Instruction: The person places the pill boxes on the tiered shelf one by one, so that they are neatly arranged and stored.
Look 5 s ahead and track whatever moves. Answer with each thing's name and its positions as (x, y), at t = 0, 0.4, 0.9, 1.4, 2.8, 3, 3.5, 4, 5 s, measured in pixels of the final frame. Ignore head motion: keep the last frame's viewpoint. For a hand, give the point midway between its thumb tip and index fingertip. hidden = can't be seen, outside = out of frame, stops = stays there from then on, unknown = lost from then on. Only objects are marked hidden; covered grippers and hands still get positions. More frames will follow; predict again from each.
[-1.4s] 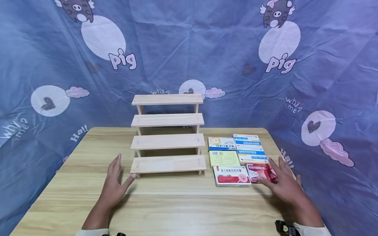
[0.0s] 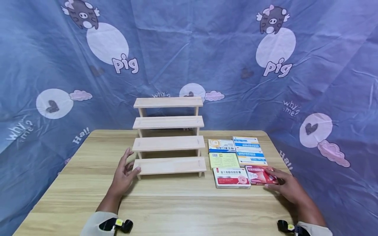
red pill box: (260, 174) (260, 174) (260, 175) (261, 176) (263, 169) (261, 166) (256, 156) (250, 145) (228, 118)
right hand: (271, 180) (272, 179) (273, 180) (275, 180) (278, 174) (276, 172) (270, 162) (264, 151) (240, 122)

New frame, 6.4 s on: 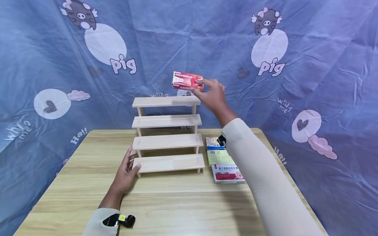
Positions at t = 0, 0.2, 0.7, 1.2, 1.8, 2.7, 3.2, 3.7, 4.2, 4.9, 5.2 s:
red pill box: (188, 81) (185, 81) (163, 86) (156, 94) (152, 99) stops
right hand: (197, 84) (193, 83) (171, 87) (162, 95) (159, 100) (164, 97) (173, 101) (188, 110) (203, 121) (221, 138) (228, 146)

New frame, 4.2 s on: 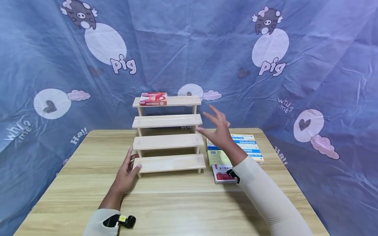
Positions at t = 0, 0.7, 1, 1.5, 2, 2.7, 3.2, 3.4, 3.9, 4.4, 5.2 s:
white pill box with red stripe: (224, 174) (224, 174) (224, 174) (224, 174) (224, 174) (224, 174) (224, 174) (239, 172) (239, 175) stops
right hand: (204, 121) (221, 138) (229, 146) (238, 157) (242, 167) (246, 173) (247, 177) (248, 178) (247, 180) (248, 180) (250, 178)

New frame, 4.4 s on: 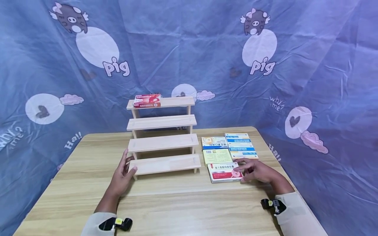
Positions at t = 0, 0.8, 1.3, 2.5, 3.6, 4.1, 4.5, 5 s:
white pill box with red stripe: (226, 172) (226, 173) (227, 168) (224, 148) (213, 113) (205, 101) (199, 93) (193, 89)
right hand: (242, 178) (245, 176) (246, 173) (243, 152) (233, 116) (224, 102) (216, 92) (209, 89)

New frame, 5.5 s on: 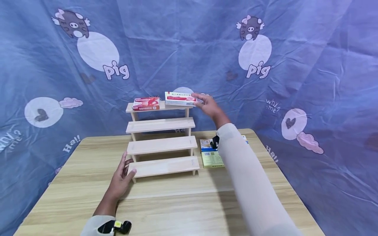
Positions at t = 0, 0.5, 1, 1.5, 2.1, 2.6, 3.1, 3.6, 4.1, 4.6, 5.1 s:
right hand: (196, 98) (190, 101) (188, 101) (190, 100) (200, 105) (206, 111) (217, 118) (229, 127) (238, 136) (245, 142) (251, 147)

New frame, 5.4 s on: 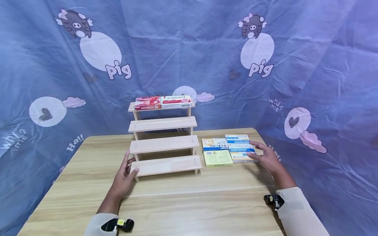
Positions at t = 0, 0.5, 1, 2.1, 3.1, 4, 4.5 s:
right hand: (253, 149) (256, 149) (257, 151) (253, 155) (256, 157) stops

